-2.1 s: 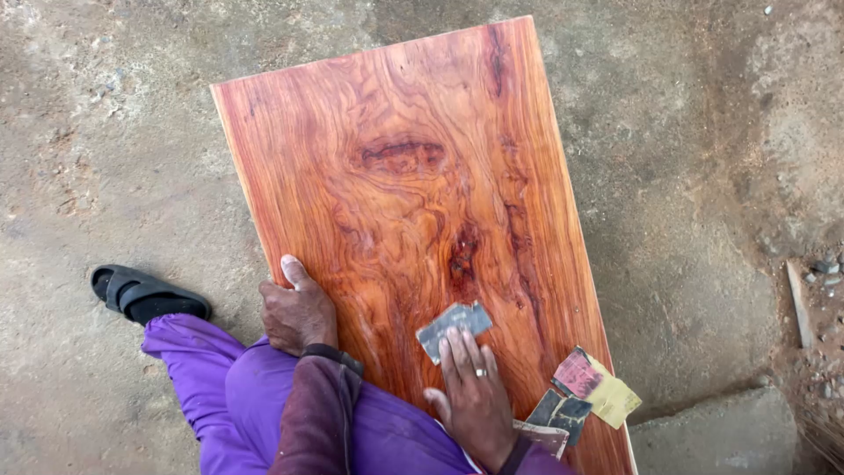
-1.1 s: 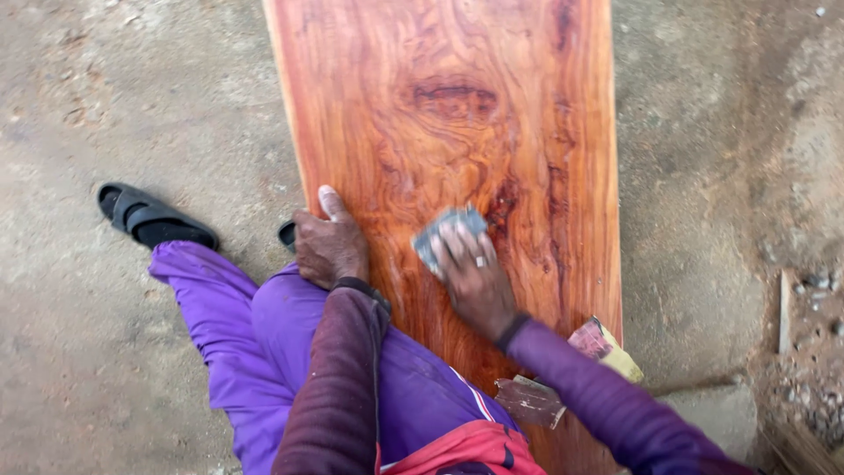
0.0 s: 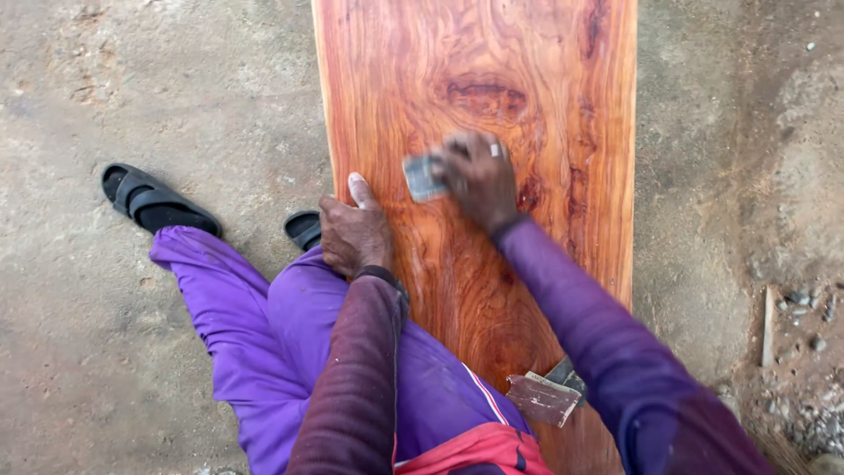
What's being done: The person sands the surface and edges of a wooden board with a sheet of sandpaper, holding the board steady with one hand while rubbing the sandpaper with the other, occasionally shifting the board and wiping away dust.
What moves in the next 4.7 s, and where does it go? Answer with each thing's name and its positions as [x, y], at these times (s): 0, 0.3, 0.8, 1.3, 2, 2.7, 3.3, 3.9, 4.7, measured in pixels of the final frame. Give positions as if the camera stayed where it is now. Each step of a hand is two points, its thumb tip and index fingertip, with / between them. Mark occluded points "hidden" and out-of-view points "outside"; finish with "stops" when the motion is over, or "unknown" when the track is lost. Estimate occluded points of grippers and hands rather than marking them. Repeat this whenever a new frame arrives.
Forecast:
grey sandpaper piece: [430, 175] [439, 287] [431, 127] [428, 291] [400, 104] [381, 67] [397, 319] [327, 50] [352, 35]
left hand: [354, 176]/[339, 206] [352, 174]/[334, 203] [356, 177]/[337, 205] [328, 182]/[340, 202] [332, 189]/[352, 209] [332, 195]/[345, 208] [304, 220]/[333, 219] [288, 206]/[303, 205] [283, 212]/[293, 211]
right hand: [435, 171]/[437, 155] [458, 281]/[441, 268] [434, 135]/[441, 120] [443, 291]/[438, 279] [401, 122]/[410, 99] [384, 88]/[394, 61] [401, 328]/[403, 301] [329, 70]/[339, 44] [346, 43]/[351, 28]

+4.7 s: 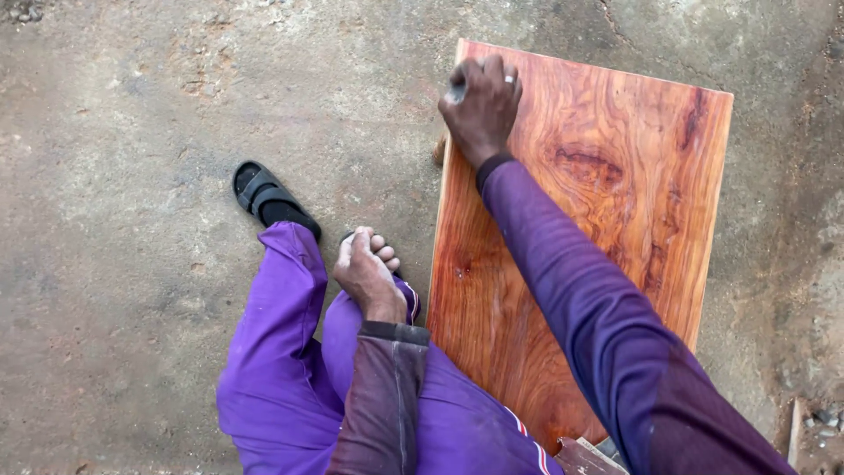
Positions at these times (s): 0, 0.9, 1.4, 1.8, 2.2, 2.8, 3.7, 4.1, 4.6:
grey sandpaper piece: [458, 90] [450, 123] [440, 137] [449, 53] [429, 91] [427, 138] [416, 161] [411, 257] [417, 86]
left hand: [360, 232]/[368, 232] [359, 229]/[369, 230] [372, 231]/[381, 231] [377, 230]/[388, 229] [385, 226]/[396, 226] [384, 226]/[389, 223] [406, 165]/[397, 165] [405, 259]/[397, 266] [406, 82]/[408, 96]
right hand: [449, 95]/[460, 84] [437, 127]/[444, 122] [439, 142]/[439, 132] [434, 60]/[433, 58] [433, 81]/[434, 76] [434, 148]/[438, 141] [552, 160]/[581, 137] [636, 156]/[677, 144] [625, 162]/[665, 148]

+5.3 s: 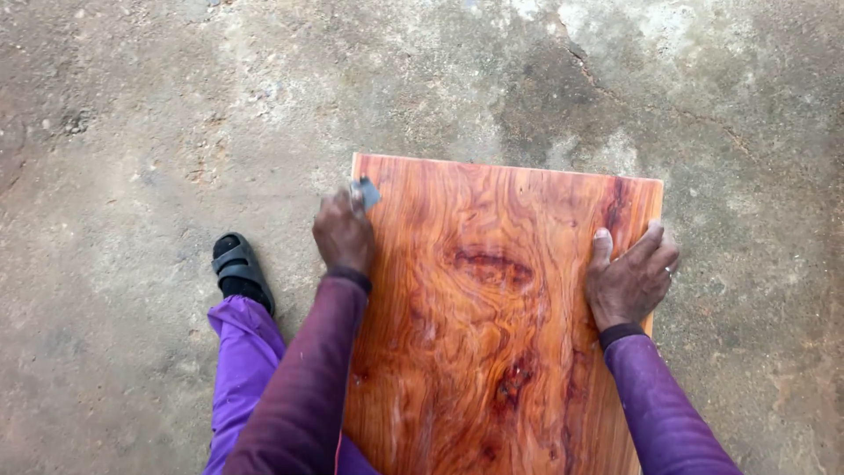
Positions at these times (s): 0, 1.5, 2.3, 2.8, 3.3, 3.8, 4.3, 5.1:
grey sandpaper piece: [364, 194] [578, 172] [559, 174] [466, 171] [509, 172] [643, 192] [660, 194] [662, 192]
left hand: [353, 197]/[349, 199] [562, 168]/[555, 168] [546, 180]/[543, 167] [458, 171]/[456, 164] [499, 181]/[504, 159] [622, 193]/[631, 182] [643, 190]/[654, 187] [643, 187]/[648, 184]

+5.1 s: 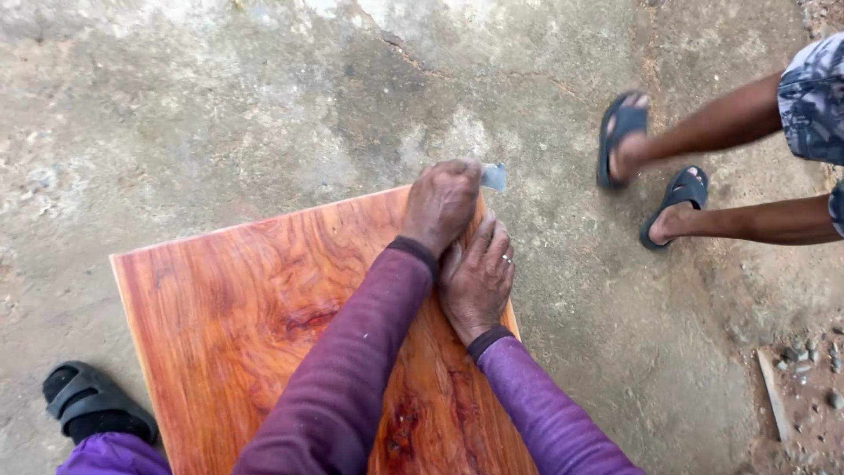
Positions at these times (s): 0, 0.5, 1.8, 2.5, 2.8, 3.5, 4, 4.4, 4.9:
grey sandpaper piece: [491, 175] [464, 178] [188, 251] [180, 248] [250, 232] [174, 234] [182, 231] [170, 255] [164, 258]
left hand: [470, 177]/[476, 170] [450, 179]/[448, 189] [177, 239]/[165, 253] [166, 246]/[156, 259] [235, 231]/[223, 234] [152, 248]/[142, 242] [178, 248]/[165, 254] [166, 261]/[117, 248] [149, 268]/[156, 275]

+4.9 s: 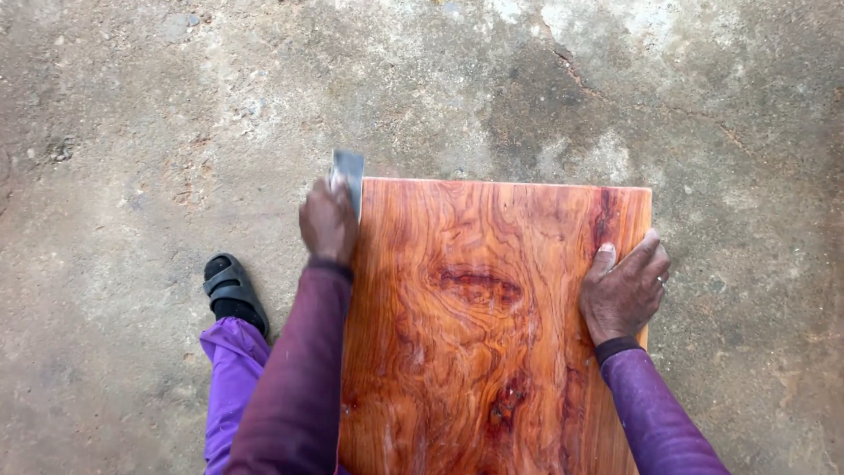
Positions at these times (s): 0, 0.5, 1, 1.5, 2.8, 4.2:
grey sandpaper piece: [347, 177] [353, 173] [347, 236] [329, 316] [340, 363] [340, 332]
left hand: [336, 181]/[334, 189] [349, 166]/[340, 181] [340, 241]/[332, 242] [350, 316]/[326, 309] [312, 303]/[323, 313] [379, 299]/[304, 259]
right hand: [607, 248]/[660, 231] [607, 247]/[661, 231] [611, 253]/[664, 237] [323, 211]/[327, 180] [371, 339]/[375, 300] outside

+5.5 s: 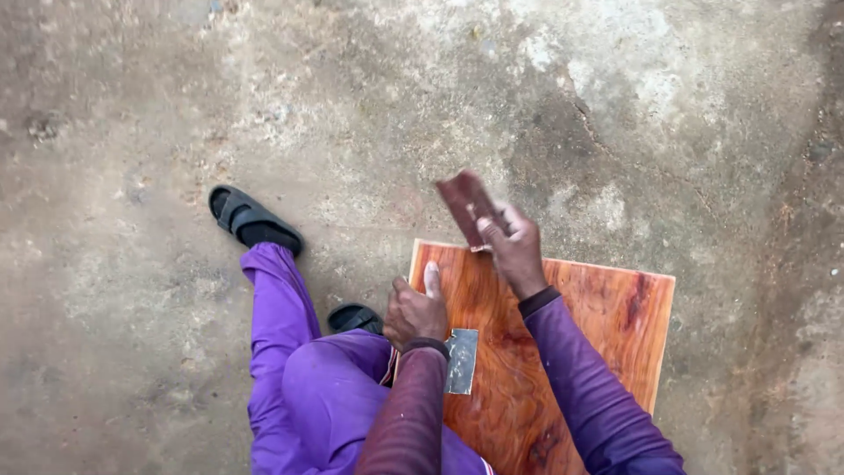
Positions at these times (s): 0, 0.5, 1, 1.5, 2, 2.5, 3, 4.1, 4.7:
reddish-brown folded sandpaper: [470, 208] [429, 236] [430, 242] [426, 240] [418, 244] [429, 243] [418, 247] [483, 251] [446, 248]
right hand: [480, 227]/[479, 213] [443, 243]/[435, 224] [454, 254]/[435, 236] [460, 255]/[438, 238] [448, 258]/[428, 239] [465, 267]/[440, 245] [445, 267]/[428, 246] [517, 259]/[494, 250] [482, 258]/[454, 247]

